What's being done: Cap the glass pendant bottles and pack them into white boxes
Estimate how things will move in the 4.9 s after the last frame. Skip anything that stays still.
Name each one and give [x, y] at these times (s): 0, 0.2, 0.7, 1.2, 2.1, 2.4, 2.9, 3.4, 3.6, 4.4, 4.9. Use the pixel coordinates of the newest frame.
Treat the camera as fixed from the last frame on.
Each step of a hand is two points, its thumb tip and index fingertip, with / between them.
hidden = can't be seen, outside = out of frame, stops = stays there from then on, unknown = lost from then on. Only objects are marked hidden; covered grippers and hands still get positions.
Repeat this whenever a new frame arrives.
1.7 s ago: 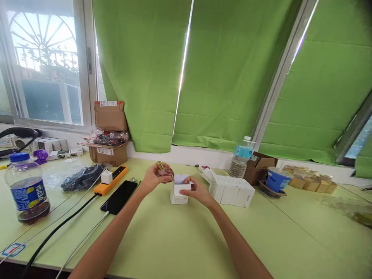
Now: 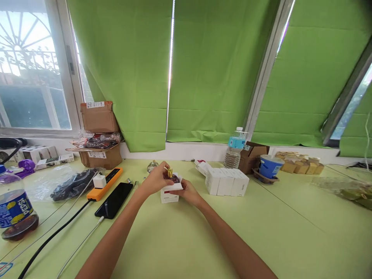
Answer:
left hand: [173, 183]/[171, 172] [174, 184]/[169, 173] [171, 182]/[169, 171] [170, 184]/[170, 172] [170, 182]/[170, 171] [170, 182]/[173, 173] [172, 181]/[174, 171] [169, 180]/[168, 177] [167, 180]/[165, 179] [166, 179]/[172, 183] [170, 183]/[173, 183]

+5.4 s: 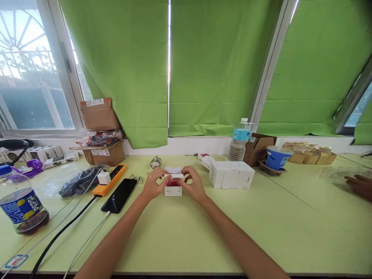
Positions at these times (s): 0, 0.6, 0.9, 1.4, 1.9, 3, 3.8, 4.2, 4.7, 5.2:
white box with red picture: [174, 185] [176, 186] [175, 185] [174, 185] [174, 185] [174, 186] [207, 178] [209, 177] [213, 175] [213, 175]
left hand: [170, 177]/[171, 179] [170, 187]/[173, 181] [170, 177]/[168, 169] [171, 177]/[169, 171] [171, 178]/[168, 172] [170, 179]/[170, 176] [169, 186]/[174, 184] [170, 187]/[175, 185] [172, 188]/[177, 187] [174, 191]/[178, 189]
right hand: [178, 180]/[182, 176] [178, 185]/[180, 180] [181, 178]/[182, 180] [179, 178]/[178, 169] [178, 178]/[176, 172] [177, 181]/[174, 172] [208, 166]/[211, 167] [194, 163]/[194, 162] [195, 170]/[201, 164] [199, 165]/[204, 163]

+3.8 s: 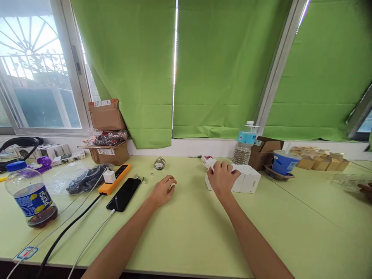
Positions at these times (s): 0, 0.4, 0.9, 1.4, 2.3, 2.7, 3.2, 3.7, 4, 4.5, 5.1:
white box with green floral picture: hidden hidden hidden [206, 161] [177, 175] [179, 177] [182, 179] [181, 177] [182, 176] [187, 172] [188, 172]
round green glass bottle: [159, 164] [159, 164] [159, 164] [159, 164] [159, 164] [159, 164] [159, 164] [159, 164] [159, 164] [161, 163] [164, 173]
left hand: [174, 187]/[178, 186] [174, 188]/[179, 186] [176, 190]/[181, 188] [178, 192]/[182, 191] [174, 188]/[170, 171] [173, 190]/[174, 179] [176, 190]/[176, 180] [176, 190]/[175, 178] [168, 186]/[170, 172] [168, 167]/[156, 160] [165, 178]/[164, 174]
right hand: [213, 168]/[216, 170] [198, 164]/[198, 164] [199, 171]/[205, 166] [203, 167]/[208, 165] [180, 178]/[180, 169] [180, 187]/[182, 172] [181, 184]/[187, 171] [181, 182]/[187, 170] [185, 181]/[189, 168] [189, 179]/[196, 164] [187, 178]/[188, 168]

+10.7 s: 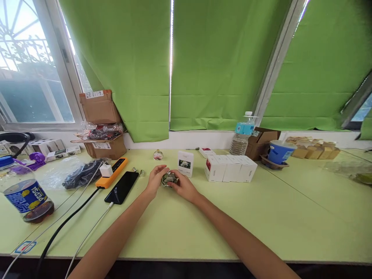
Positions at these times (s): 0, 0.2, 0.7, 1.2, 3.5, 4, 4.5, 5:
silver metal cap: [142, 173] [142, 173] [142, 173] [142, 173] [142, 173] [151, 170] [161, 166] [168, 171]
left hand: [169, 169]/[168, 168] [169, 168]/[169, 173] [169, 169]/[169, 173] [168, 167]/[168, 172] [169, 175]/[170, 174] [145, 174]/[145, 173] [165, 168]/[163, 166] [172, 171]/[174, 169]

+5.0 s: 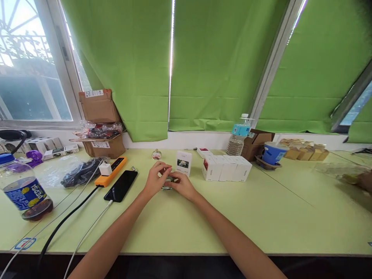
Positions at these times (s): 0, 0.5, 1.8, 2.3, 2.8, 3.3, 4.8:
white box with green floral picture: [183, 163] [183, 163] [191, 167] [183, 171] [180, 172] [178, 177] [180, 175]
round green glass bottle: [169, 182] [170, 181] [203, 156] [185, 162] [183, 166] [179, 170] hidden
silver metal cap: [167, 170] [168, 172] [217, 153] [194, 159] [188, 167] [186, 167] hidden
left hand: [170, 170]/[173, 168] [171, 172]/[168, 174] [186, 166]/[188, 164] [179, 176]/[180, 175] [180, 177]/[181, 176] [177, 180]/[177, 170] [179, 181]/[176, 177]
right hand: [165, 184]/[164, 178] [166, 182]/[165, 175] [201, 156]/[202, 153] [183, 166]/[185, 163] [182, 171]/[183, 166] [178, 175]/[179, 171] [187, 172]/[184, 172]

